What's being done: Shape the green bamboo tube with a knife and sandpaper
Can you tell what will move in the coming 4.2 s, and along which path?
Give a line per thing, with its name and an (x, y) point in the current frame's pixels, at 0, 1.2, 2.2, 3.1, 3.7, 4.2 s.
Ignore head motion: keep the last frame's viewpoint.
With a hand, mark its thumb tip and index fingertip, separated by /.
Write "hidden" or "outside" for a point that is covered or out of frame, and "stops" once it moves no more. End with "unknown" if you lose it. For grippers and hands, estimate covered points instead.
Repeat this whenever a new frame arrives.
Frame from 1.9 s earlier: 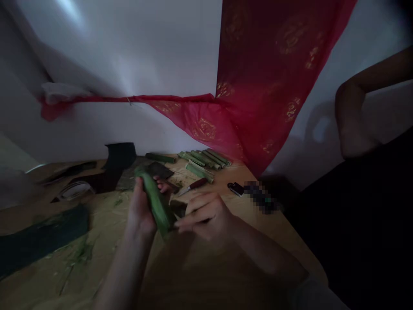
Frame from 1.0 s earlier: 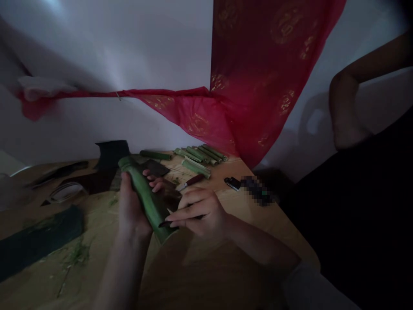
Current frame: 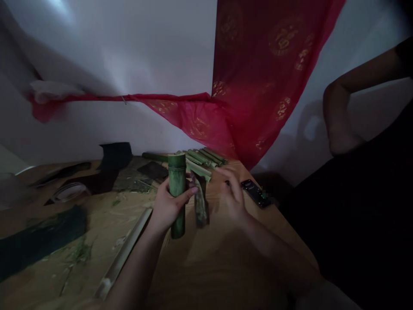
green bamboo tube: (177, 195) (151, 189) (161, 206) (131, 195) (169, 210) (164, 208)
brown sandpaper sheet: (201, 201) (186, 203) (179, 204) (195, 211) (185, 206) (184, 209)
left hand: (198, 190)/(188, 181) (137, 164)/(150, 173) (144, 174)/(152, 181) (120, 170)/(122, 173) (152, 173)/(159, 179) (151, 171)/(157, 177)
right hand: (224, 182)/(218, 171) (178, 201)/(175, 193) (179, 212)/(174, 213) (195, 211)/(190, 206) (184, 211)/(176, 214) (181, 225)/(175, 235)

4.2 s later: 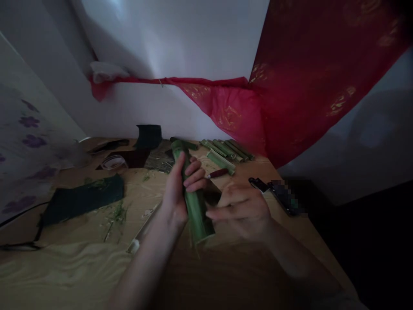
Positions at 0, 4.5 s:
green bamboo tube: (192, 191) (189, 182)
brown sandpaper sheet: (214, 197) (205, 189)
right hand: (210, 212)/(202, 220) (203, 198)/(191, 205)

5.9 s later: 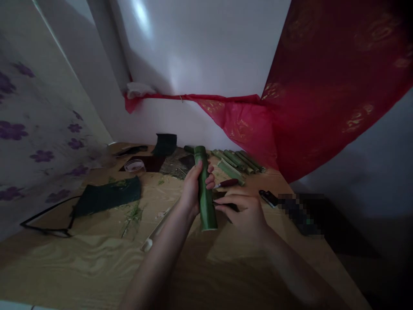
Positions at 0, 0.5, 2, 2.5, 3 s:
right hand: (215, 204)/(215, 203) (221, 208)/(212, 210) (215, 213)/(205, 216) (218, 207)/(206, 212) (216, 207)/(207, 214)

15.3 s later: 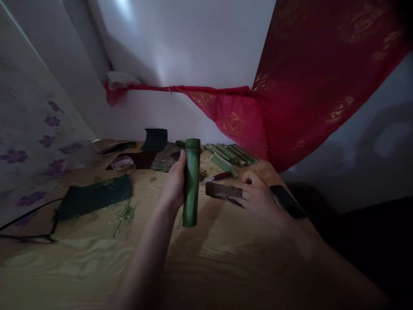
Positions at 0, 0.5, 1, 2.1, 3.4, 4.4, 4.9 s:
green bamboo tube: (192, 183) (207, 186) (195, 188) (183, 179) (194, 186) (181, 176) hidden
brown sandpaper sheet: (225, 192) (224, 195) (215, 205) (215, 210) (219, 217) (210, 203) (213, 180)
left hand: (185, 149)/(197, 160) (200, 155)/(213, 167) (178, 153)/(198, 154) (162, 149)/(182, 154) (170, 147)/(191, 157) (158, 146)/(176, 154) unknown
right hand: (234, 192)/(231, 185) (225, 190)/(219, 184) (217, 202)/(206, 198) (216, 210)/(203, 206) (220, 213)/(205, 204) (211, 207)/(199, 195) (213, 198)/(200, 187)

